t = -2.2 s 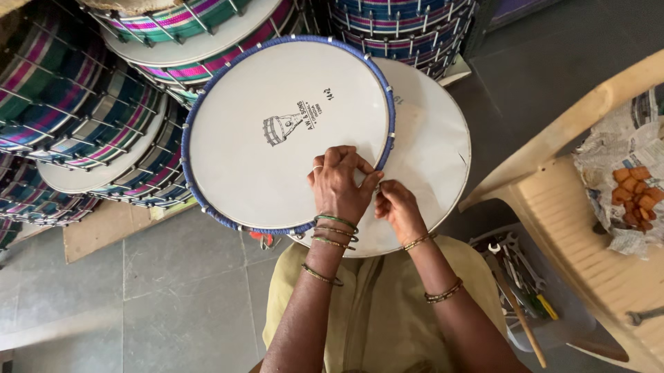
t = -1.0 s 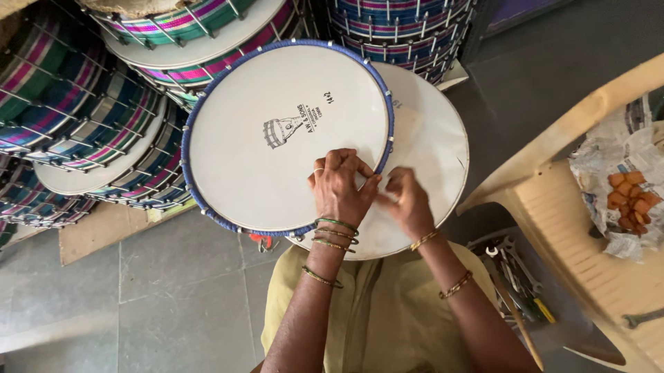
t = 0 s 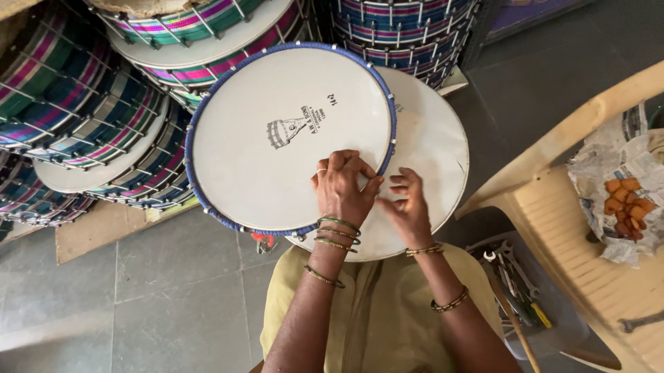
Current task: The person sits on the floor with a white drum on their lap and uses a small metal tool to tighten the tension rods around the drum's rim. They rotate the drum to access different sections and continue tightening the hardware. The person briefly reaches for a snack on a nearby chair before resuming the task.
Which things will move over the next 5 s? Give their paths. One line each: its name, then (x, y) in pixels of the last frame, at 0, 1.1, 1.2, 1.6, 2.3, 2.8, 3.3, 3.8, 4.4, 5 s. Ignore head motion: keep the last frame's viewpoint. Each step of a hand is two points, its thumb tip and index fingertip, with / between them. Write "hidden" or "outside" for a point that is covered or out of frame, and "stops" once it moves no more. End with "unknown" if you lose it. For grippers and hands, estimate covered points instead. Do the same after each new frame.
right hand: (377, 202)/(401, 170) (386, 196)/(379, 192) (384, 192)/(379, 193) (386, 188)/(376, 193) (389, 185)/(383, 203) (385, 188)/(381, 197) (383, 185)/(381, 197) (385, 186)/(378, 198) (407, 169)/(393, 176) (389, 161)/(388, 156)

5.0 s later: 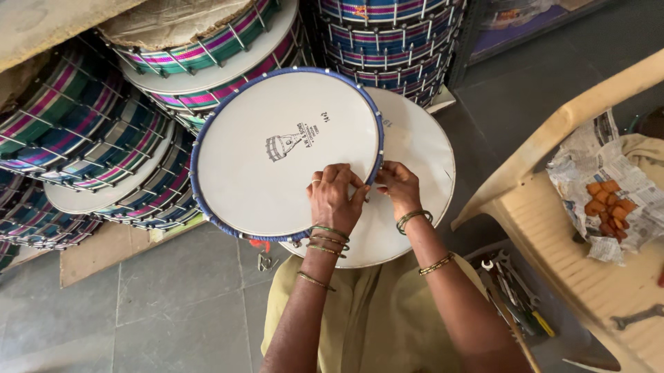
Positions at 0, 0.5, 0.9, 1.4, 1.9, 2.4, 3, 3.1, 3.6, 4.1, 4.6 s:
left hand: (365, 191)/(358, 183) (312, 239)/(305, 231) (317, 236)/(313, 232) (337, 235)/(324, 222) (340, 229)/(325, 215) (333, 227)/(327, 215) (338, 226)/(329, 215) stops
right hand: (381, 171)/(379, 167) (356, 227)/(354, 221) (352, 228)/(350, 226) (354, 229)/(351, 225) (353, 231)/(353, 229) (354, 229)/(350, 231) (355, 228)/(355, 230) (355, 227)/(355, 234) (355, 226)/(355, 233) (356, 224)/(356, 234) (355, 221)/(355, 227)

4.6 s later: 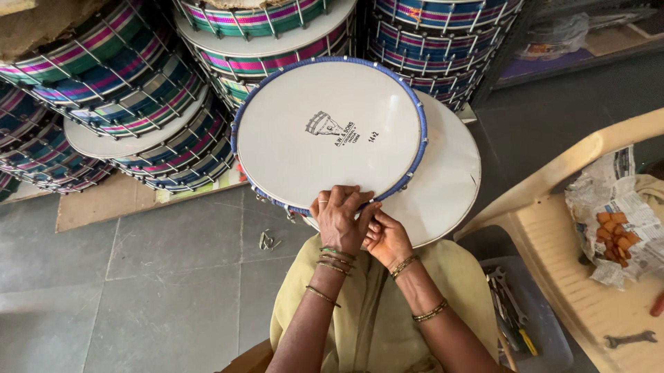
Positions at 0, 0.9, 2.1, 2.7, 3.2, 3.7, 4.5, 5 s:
left hand: (378, 207)/(370, 194) (374, 211)/(367, 201) (356, 209)/(341, 199) (391, 197)/(383, 193) (390, 200)/(378, 196) (395, 201)/(381, 198) (398, 199)/(382, 196) (395, 201)/(387, 194)

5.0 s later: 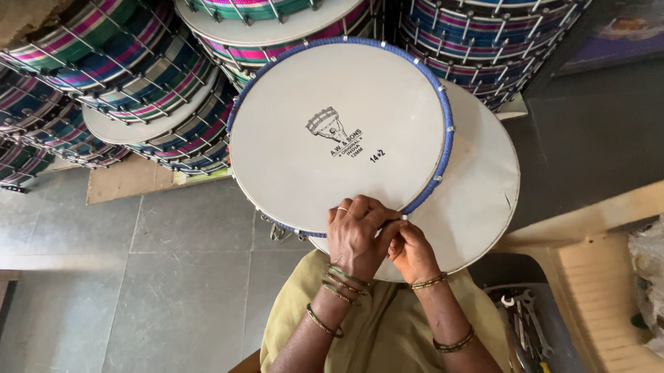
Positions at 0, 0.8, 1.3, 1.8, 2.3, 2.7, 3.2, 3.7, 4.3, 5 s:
white drum with blue rim: (340, 138) (349, 138) (376, 147) (377, 147) (379, 150) (379, 151) (375, 148) (365, 152) stops
left hand: (405, 224)/(397, 214) (416, 232)/(395, 221) (398, 258)/(383, 246) (400, 255)/(391, 244) (403, 260)/(393, 245) (402, 261)/(392, 247) (400, 256)/(389, 245) (398, 259)/(392, 241) (440, 247)/(433, 234) (438, 249)/(433, 241)
right hand: (404, 222)/(397, 229) (400, 230)/(394, 229) (402, 251)/(380, 244) (398, 250)/(373, 241) (399, 252)/(373, 243) (398, 251)/(373, 242) (394, 259)/(374, 250) (411, 252)/(412, 247) (430, 252)/(421, 241) (433, 253)/(416, 245)

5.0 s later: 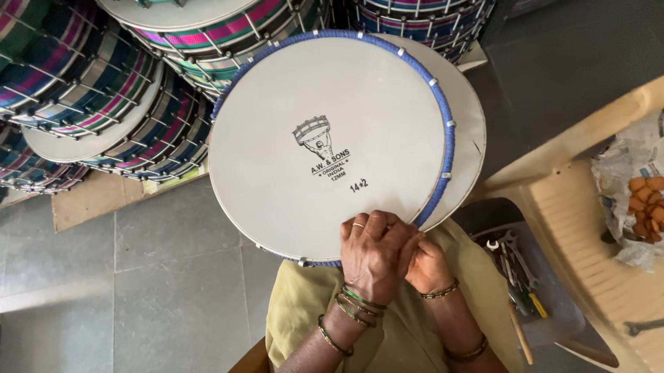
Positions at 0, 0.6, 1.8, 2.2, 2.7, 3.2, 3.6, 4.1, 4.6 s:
white drum with blue rim: (331, 148) (332, 146) (324, 149) (325, 147) (326, 144) (323, 146) (315, 148) (318, 157) (325, 154)
right hand: (418, 231)/(399, 226) (418, 229)/(397, 227) (405, 242)/(403, 230) (409, 235)/(401, 227) (411, 232)/(406, 224) (392, 235)/(409, 226) (403, 231)/(421, 223) (434, 212)/(464, 215) (426, 210)/(450, 215)

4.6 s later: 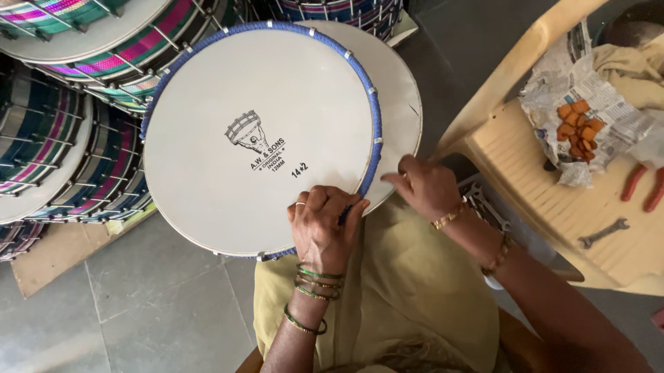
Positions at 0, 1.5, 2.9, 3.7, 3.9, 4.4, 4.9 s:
left hand: (366, 204)/(356, 200) (363, 198)/(357, 190) (364, 200)/(357, 192) (362, 198)/(356, 191) (362, 197)/(356, 190) (368, 194)/(356, 188) (392, 142)/(388, 137)
right hand: (382, 178)/(405, 177) (363, 195)/(365, 211) (364, 196)/(366, 213) (362, 199)/(361, 211) (361, 196)/(363, 211) (381, 165)/(374, 156) (380, 159)/(376, 154)

